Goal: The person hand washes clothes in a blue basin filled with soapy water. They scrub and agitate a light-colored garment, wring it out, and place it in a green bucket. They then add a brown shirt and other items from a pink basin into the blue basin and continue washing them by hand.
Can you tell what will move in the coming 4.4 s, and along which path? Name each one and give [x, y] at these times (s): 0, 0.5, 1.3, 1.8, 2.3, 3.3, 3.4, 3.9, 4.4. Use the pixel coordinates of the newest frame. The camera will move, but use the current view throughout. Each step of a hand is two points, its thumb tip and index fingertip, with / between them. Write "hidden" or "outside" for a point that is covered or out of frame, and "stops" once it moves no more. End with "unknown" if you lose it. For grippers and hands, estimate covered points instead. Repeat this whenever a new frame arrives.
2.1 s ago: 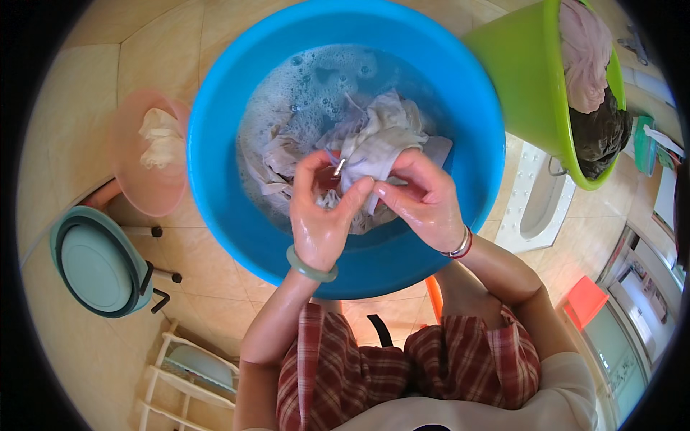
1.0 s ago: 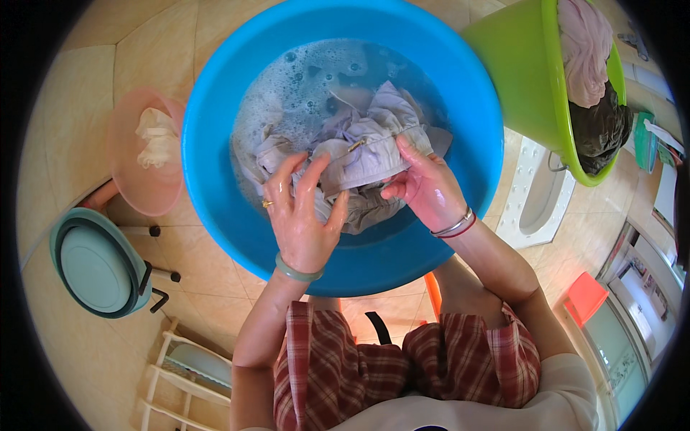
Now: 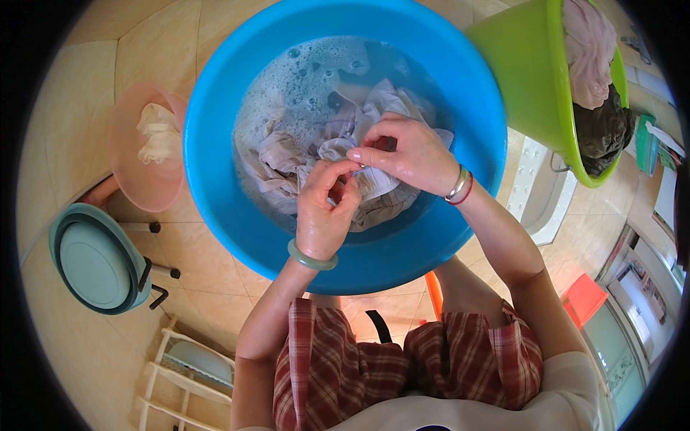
pale lavender drawstring trousers: [356, 156] [346, 150] [353, 158] [355, 163] [353, 170] [357, 166] [358, 166] [355, 155] [351, 164]
left hand: [354, 181]/[358, 167] [342, 156]/[363, 165] [342, 163]/[337, 153] [342, 163]/[340, 150] [345, 169]/[347, 156] [336, 160]/[335, 144] [334, 159]/[333, 143] [317, 150]/[327, 152] [339, 160]/[333, 149]
right hand: [357, 155]/[370, 150] [365, 162]/[370, 154] [391, 144]/[381, 141] [364, 142]/[366, 132] [369, 149]/[367, 140] [368, 146]/[364, 142] [369, 143]/[365, 141] [374, 232]/[368, 230] [373, 164]/[369, 157]

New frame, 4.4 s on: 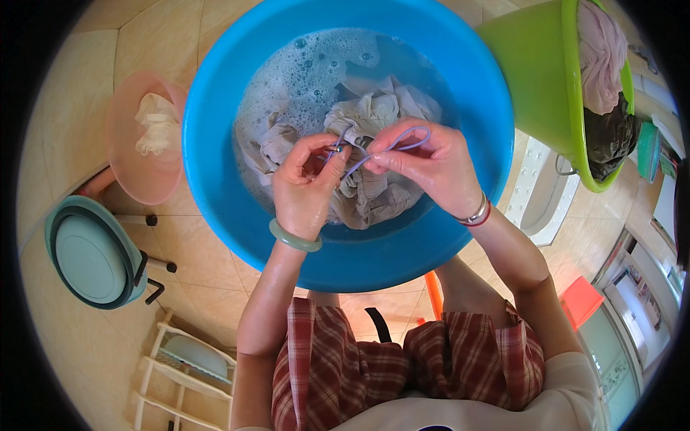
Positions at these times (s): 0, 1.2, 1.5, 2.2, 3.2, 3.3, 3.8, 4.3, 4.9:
pale lavender drawstring trousers: [358, 159] [356, 158] [357, 149] [354, 157] [365, 156] [372, 155] [352, 141] [352, 136] [366, 168]
left hand: [345, 155]/[339, 143] [346, 174]/[346, 158] [354, 175]/[367, 165] [333, 152]/[326, 152] [387, 161]/[386, 143] [390, 164]/[390, 144] [390, 155]/[388, 147] [383, 147]/[382, 143] [377, 153]/[377, 145]
right hand: [381, 160]/[378, 153] [377, 125]/[361, 112] [379, 116]/[367, 108] [423, 139]/[414, 133] [431, 114]/[414, 131] [433, 118]/[411, 129] [398, 164]/[390, 138] [398, 168]/[396, 143] [398, 149]/[400, 140]

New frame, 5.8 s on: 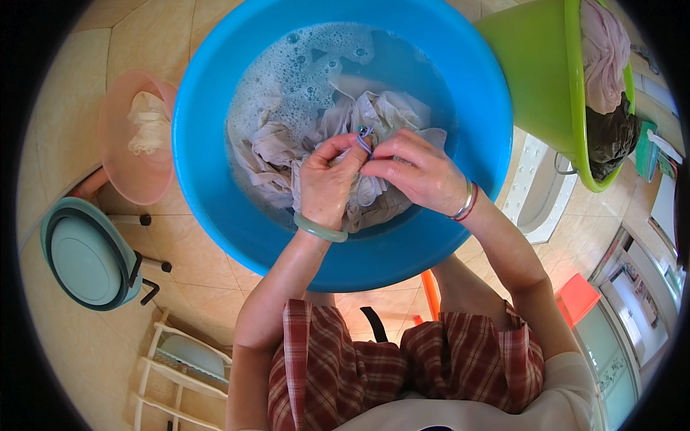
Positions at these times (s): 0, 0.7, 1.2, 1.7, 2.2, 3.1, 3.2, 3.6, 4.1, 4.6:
pale lavender drawstring trousers: [350, 135] [352, 152] [348, 154] [345, 155] [350, 158] [360, 162] [364, 168] [356, 160] [362, 165] [355, 164]
left hand: [362, 145]/[364, 138] [362, 145]/[354, 140] [366, 149]/[357, 142] [361, 147]/[353, 141] [372, 154]/[364, 144] [369, 158]/[365, 146] [363, 156]/[359, 142] [381, 166]/[376, 147] [350, 153]/[348, 140] [336, 150]/[340, 128]
right hand: [380, 176]/[373, 171] [373, 167]/[383, 162] [378, 167]/[390, 156] [381, 181]/[382, 172] [382, 167]/[387, 167] [419, 142]/[409, 140] [432, 135]/[422, 134] [401, 148]/[398, 149] [437, 137]/[432, 141] [438, 128]/[428, 126]

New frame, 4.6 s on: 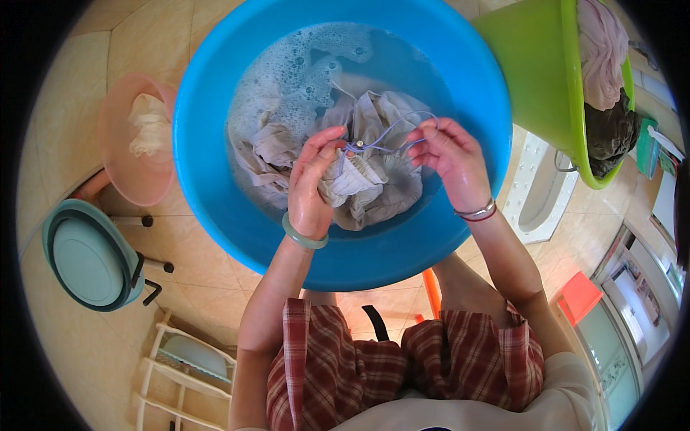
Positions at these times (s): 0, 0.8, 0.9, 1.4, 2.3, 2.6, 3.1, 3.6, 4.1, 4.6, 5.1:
pale lavender drawstring trousers: [354, 164] [351, 163] [347, 165] [345, 160] [330, 160] [331, 155] [339, 156] [349, 154] [355, 141] stops
left hand: [335, 151]/[339, 128] [324, 142]/[338, 134] [328, 146]/[343, 134] [311, 159]/[301, 139] [276, 172]/[274, 145] [266, 170]/[269, 145] [236, 228]/[233, 193] [331, 208]/[318, 193] [338, 186]/[328, 184] [339, 191]/[333, 182] [339, 189]/[337, 181]
right hand: [436, 127]/[426, 125] [429, 131]/[426, 120] [418, 134]/[419, 121] [375, 158]/[373, 147] [393, 129]/[389, 111] [382, 122]/[377, 93] [486, 132]/[471, 103] [444, 150]/[423, 129] [356, 187]/[356, 175] [354, 189]/[355, 184] [360, 187]/[360, 181]

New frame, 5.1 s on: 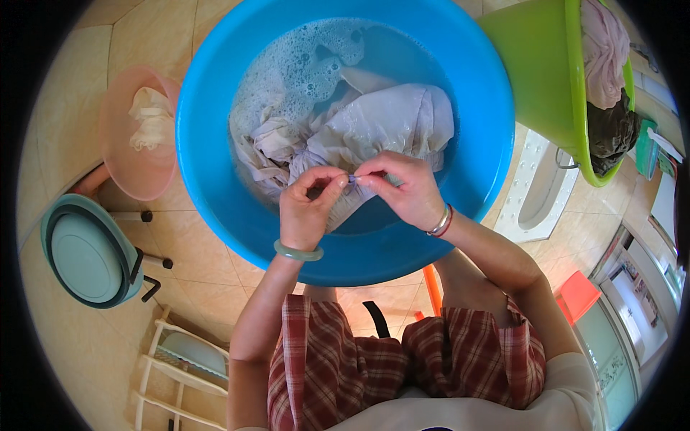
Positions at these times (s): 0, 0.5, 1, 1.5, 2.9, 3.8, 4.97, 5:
pale lavender drawstring trousers: [356, 138] [355, 139] [356, 137] [355, 137] [363, 165] [351, 163] [338, 165] [340, 162]
left hand: [343, 182]/[341, 175] [340, 184]/[332, 173] [341, 183]/[329, 170] [348, 188]/[340, 175] [289, 242]/[313, 223] [307, 114]/[296, 93] [316, 103]/[305, 89] [314, 97]/[309, 86]
right hand: [364, 181]/[365, 175] [369, 179]/[369, 172] [369, 187]/[367, 179] [373, 192]/[377, 179] [488, 159]/[476, 133] [371, 92]/[373, 97] [342, 132]/[341, 108] [335, 154]/[333, 129]

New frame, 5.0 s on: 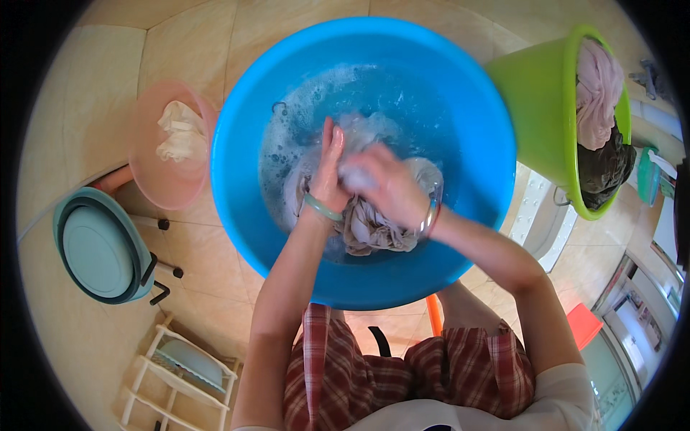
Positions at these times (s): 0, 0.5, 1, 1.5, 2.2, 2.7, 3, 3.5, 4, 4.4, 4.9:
pale lavender drawstring trousers: [361, 194] [365, 166] [365, 184] [368, 159] [353, 169] [365, 165] [378, 158] [376, 166] [380, 182] [377, 166] [373, 161]
left hand: [343, 132]/[336, 120] [343, 143]/[357, 139] [325, 136]/[326, 133] [350, 141]/[370, 139] [444, 233]/[450, 217] [353, 144]/[361, 142] [360, 145]/[383, 156] [389, 204]/[390, 185] [366, 158]/[382, 163] [340, 146]/[358, 153] [359, 160]/[375, 162]
right hand: [358, 186]/[358, 163] [322, 170]/[337, 175] [394, 142]/[397, 127] [308, 221]/[330, 216] [401, 168]/[411, 153] [370, 197]/[361, 190] [345, 200]/[354, 198] [407, 166]/[406, 160] [402, 144]/[393, 141] [343, 199]/[351, 194] [357, 159]/[367, 168]

